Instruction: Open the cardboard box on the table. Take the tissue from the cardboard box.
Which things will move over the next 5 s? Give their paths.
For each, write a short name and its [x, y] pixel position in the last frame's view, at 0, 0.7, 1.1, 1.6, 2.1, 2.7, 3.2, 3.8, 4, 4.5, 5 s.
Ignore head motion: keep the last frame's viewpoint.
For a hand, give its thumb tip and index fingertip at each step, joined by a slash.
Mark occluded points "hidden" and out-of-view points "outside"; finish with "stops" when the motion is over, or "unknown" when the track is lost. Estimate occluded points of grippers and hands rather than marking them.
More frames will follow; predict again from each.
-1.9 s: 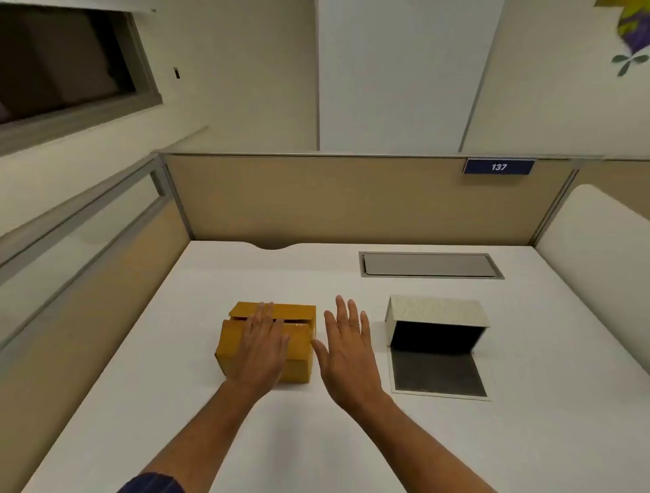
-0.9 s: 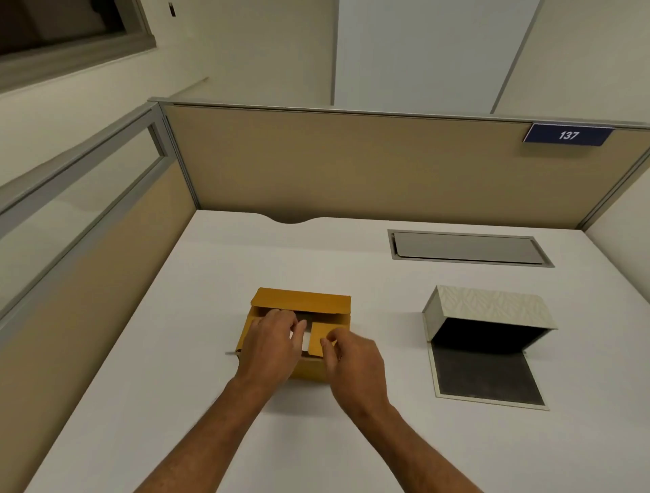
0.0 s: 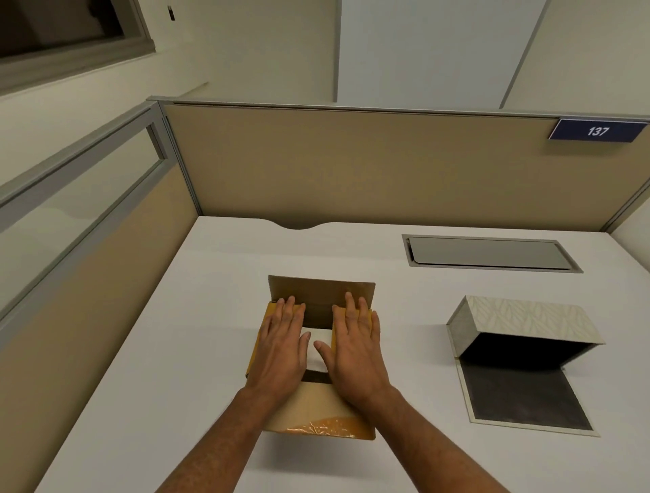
stack of white tissues: [317, 350] [317, 350] [317, 350] [317, 350] [317, 350] [317, 350] [317, 359] stops
left hand: [308, 328]/[300, 299] [290, 312]/[291, 281] [259, 333]/[244, 305] [258, 344]/[258, 351] [289, 340]/[275, 310] [303, 346]/[288, 313] [303, 345]/[287, 311] [307, 345]/[285, 308] [309, 346]/[284, 308] [310, 350]/[286, 309] [311, 352]/[285, 309]
right hand: [315, 336]/[335, 301] [357, 317]/[356, 284] [374, 347]/[388, 327] [363, 350]/[369, 335] [332, 338]/[337, 309] [321, 355]/[322, 322] [319, 365]/[323, 336] [318, 370]/[324, 336] [316, 372]/[321, 336] [318, 373]/[325, 344] [319, 374]/[320, 342]

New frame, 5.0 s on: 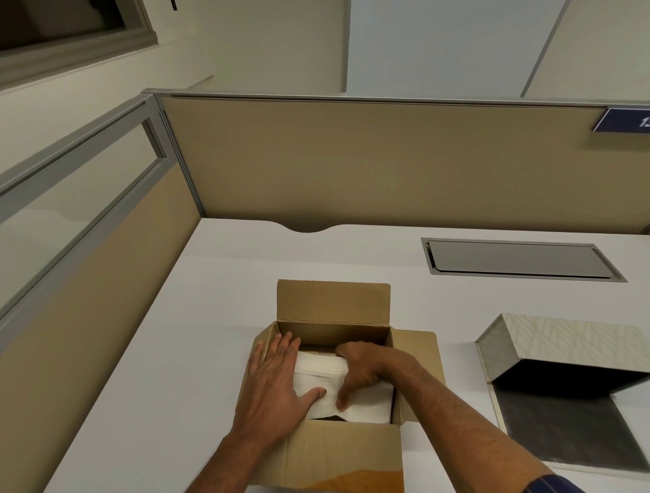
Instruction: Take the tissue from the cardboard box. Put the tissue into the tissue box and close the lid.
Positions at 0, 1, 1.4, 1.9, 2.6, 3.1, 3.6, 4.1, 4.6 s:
stack of white tissues: [331, 386] [330, 375] [333, 368] [336, 359] [354, 343] [610, 455] outside outside outside
left hand: [327, 381]/[296, 329] [310, 391]/[305, 343] [309, 386]/[304, 346] [310, 375]/[289, 319] [303, 317]/[283, 282] [428, 362]/[414, 342] [573, 416]/[515, 385] [546, 389]/[490, 368] [537, 382]/[488, 362]
right hand: [334, 403]/[335, 362] [342, 391]/[342, 341] [349, 384]/[356, 345] [361, 370]/[371, 313] [379, 323]/[402, 277] [553, 388]/[559, 338] outside outside [642, 401]/outside

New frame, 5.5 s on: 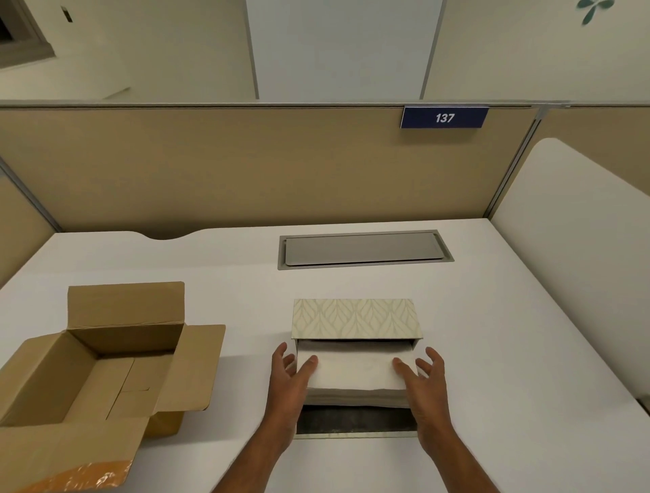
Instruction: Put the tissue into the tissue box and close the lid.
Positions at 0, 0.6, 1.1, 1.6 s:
patterned tissue box with hinged lid: [356, 344] [355, 337] [354, 356] [358, 383]
left hand: [314, 356]/[289, 340] [323, 320]/[311, 291] [320, 337]/[315, 312] [317, 406]/[321, 388]
right hand: [396, 358]/[424, 343] [379, 314]/[395, 287] [380, 343]/[393, 315] [385, 410]/[403, 383]

